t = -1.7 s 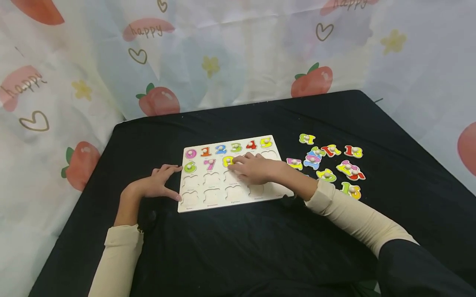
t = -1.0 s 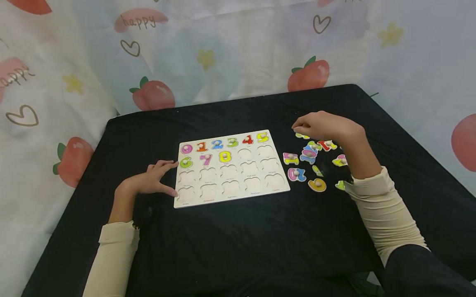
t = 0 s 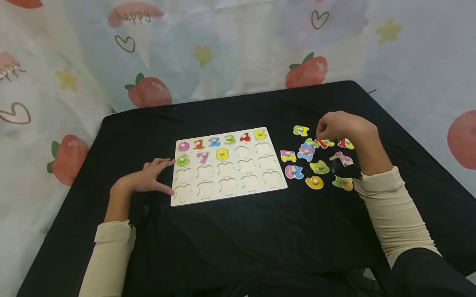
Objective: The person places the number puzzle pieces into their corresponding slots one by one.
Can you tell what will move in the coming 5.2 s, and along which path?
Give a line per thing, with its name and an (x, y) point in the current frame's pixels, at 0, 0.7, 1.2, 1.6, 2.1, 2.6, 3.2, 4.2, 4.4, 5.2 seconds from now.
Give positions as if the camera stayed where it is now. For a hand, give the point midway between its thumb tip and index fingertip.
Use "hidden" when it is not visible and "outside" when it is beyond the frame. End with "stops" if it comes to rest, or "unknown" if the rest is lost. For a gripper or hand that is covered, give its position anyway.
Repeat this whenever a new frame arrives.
orange number 9 puzzle piece: (315, 182) (315, 182) (315, 182) (314, 182) (307, 172) (273, 165) (251, 157) (241, 152) stops
right hand: (328, 139) (326, 182) (327, 180) (324, 183) (318, 173) (284, 165) (261, 157) (251, 151) (259, 148) (308, 135)

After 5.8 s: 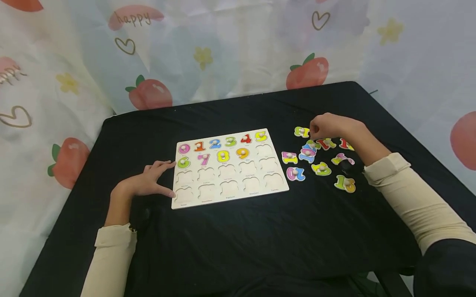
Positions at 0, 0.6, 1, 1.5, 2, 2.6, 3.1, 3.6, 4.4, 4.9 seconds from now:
blue and pink number 10 puzzle piece: (308, 152) (308, 152) (308, 153) (297, 153) (285, 142) (265, 151) stops
right hand: (320, 139) (320, 148) (315, 150) (306, 152) (295, 141) (274, 152) (271, 152) (285, 145) (325, 132) (337, 139)

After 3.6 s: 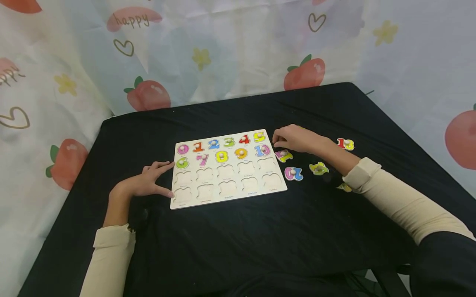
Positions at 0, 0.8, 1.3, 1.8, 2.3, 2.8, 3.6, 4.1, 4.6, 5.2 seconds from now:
yellow and red number 11 puzzle piece: (324, 143) (324, 143) (324, 143) (326, 141) (299, 145) (271, 162) (224, 175) (198, 180) (186, 180) (182, 180)
right hand: (283, 145) (322, 132) (334, 139) (332, 142) (307, 143) (278, 160) (231, 173) (205, 181) (192, 180) (190, 182)

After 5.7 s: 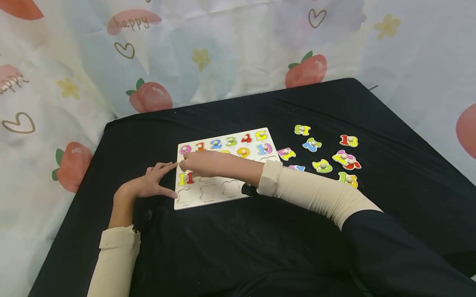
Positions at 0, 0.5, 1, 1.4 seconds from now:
right hand: (198, 175) (243, 153) (295, 129) (320, 126)

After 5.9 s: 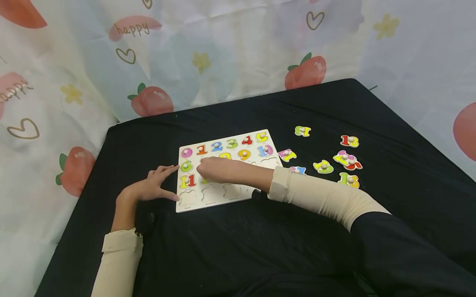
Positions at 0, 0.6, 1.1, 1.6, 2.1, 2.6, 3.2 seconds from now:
yellow and green number 13 puzzle piece: (302, 131) (302, 131) (302, 131) (302, 131) (301, 131) (294, 132) (268, 150)
right hand: (214, 178) (239, 167) (276, 136) (310, 133) (315, 132) (306, 132) (278, 147)

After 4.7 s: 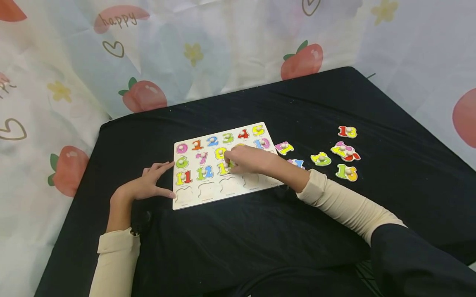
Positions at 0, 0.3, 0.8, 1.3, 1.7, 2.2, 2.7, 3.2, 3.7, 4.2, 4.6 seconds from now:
pink and yellow number 14 puzzle piece: (342, 149) (342, 149) (342, 149) (342, 149) (342, 149) (342, 149) (338, 147) (316, 140) (283, 151) (256, 164) (248, 164)

